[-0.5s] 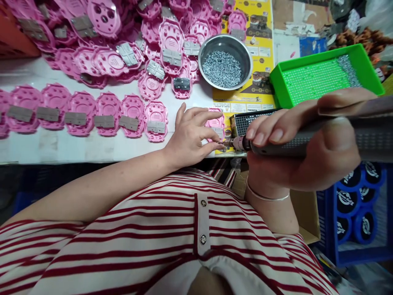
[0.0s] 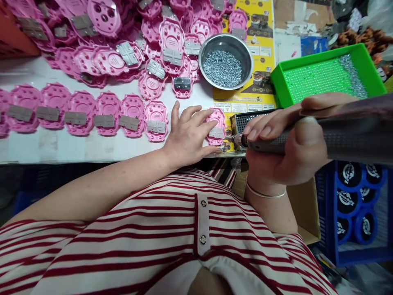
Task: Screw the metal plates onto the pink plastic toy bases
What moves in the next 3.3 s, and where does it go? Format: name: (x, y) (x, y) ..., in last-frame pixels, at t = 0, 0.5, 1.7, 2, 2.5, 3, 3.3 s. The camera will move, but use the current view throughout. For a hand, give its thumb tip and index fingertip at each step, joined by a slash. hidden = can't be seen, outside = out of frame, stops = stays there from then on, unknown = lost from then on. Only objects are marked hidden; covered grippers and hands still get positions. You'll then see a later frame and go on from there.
electric screwdriver: (325, 138) (315, 127) (369, 140) (382, 143) (363, 147) (329, 155) (323, 150)
left hand: (221, 148)/(219, 126) (217, 143)/(217, 131) (219, 144)/(220, 131) (220, 146)/(219, 132) (228, 151)/(229, 126) (225, 150)/(229, 145) (225, 148)/(229, 144)
right hand: (291, 121)/(293, 105) (269, 116)/(275, 97) unknown

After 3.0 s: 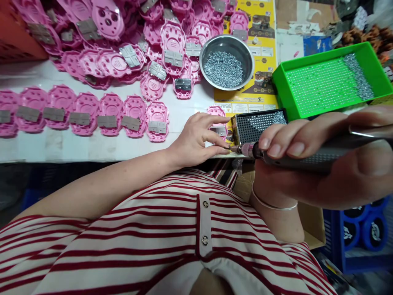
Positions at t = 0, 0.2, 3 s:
electric screwdriver: (325, 154) (320, 149) (381, 146)
pink toy base with metal plate: (217, 123) (217, 123) (217, 132)
left hand: (225, 150)/(229, 146) (226, 149)/(229, 145) (220, 151)/(218, 135)

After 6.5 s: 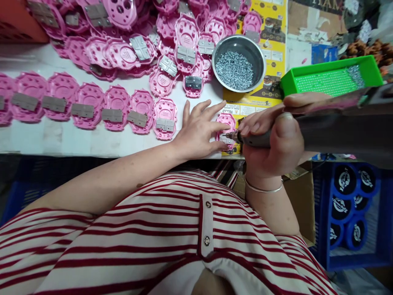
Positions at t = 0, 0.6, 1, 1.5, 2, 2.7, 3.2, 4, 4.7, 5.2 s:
electric screwdriver: (319, 131) (321, 132) (314, 126) (329, 135) (346, 147) (368, 162) (302, 154) (298, 153) (382, 189) (370, 183)
pink toy base with metal plate: (165, 120) (165, 120) (165, 120) (165, 120) (165, 120) (165, 120) (165, 120) (173, 118) (229, 134) (230, 135)
pink toy base with metal plate: (141, 112) (141, 112) (141, 112) (141, 112) (141, 112) (141, 112) (144, 108) (152, 110) (212, 123) (218, 122)
left hand: (227, 145)/(228, 132) (228, 147)/(228, 128) (226, 147)/(225, 134) (224, 144)/(225, 135) (230, 151)/(230, 130) (186, 40)/outside (168, 138)/(157, 101) (176, 139)/(173, 112) (223, 152)/(224, 125) (227, 148)/(226, 125)
right hand: (283, 117)/(291, 98) (290, 111)/(287, 109) (273, 112)/(272, 107) unknown

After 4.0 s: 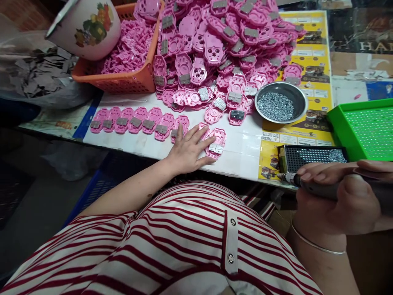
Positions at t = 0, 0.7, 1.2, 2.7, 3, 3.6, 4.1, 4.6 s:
electric screwdriver: (344, 187) outside outside outside outside outside outside outside
pink toy base with metal plate: (216, 143) (265, 162) stops
pink toy base with metal plate: (201, 136) (248, 150) (254, 150) (246, 151) (246, 151) (242, 149) (247, 147) (247, 146)
left hand: (214, 160)/(214, 138) (256, 180)/(258, 154) (261, 176)/(261, 154) (235, 146)/(245, 136) (236, 145)/(254, 137) (240, 162)/(255, 145) (260, 169)/(261, 165) (261, 170)/(260, 165)
right hand: (346, 174)/(321, 184) outside outside/(378, 217) outside/(374, 219) unknown

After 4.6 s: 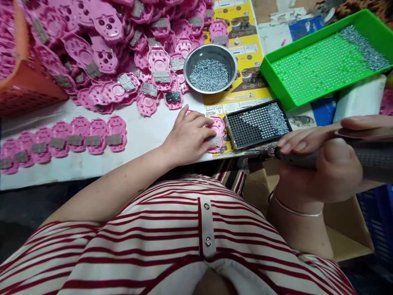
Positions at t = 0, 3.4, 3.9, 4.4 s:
electric screwdriver: (338, 156) (297, 117) (338, 121) (386, 126)
right hand: (328, 142)/(298, 154) (249, 122)/(257, 94) unknown

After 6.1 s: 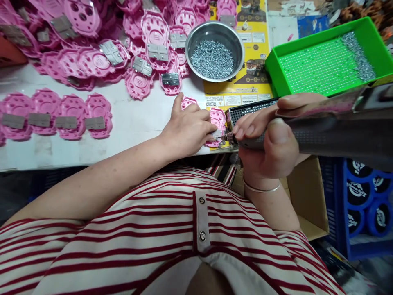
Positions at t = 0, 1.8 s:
electric screwdriver: (319, 135) (390, 135)
right hand: (267, 131)/(279, 98) (375, 102)/(388, 86)

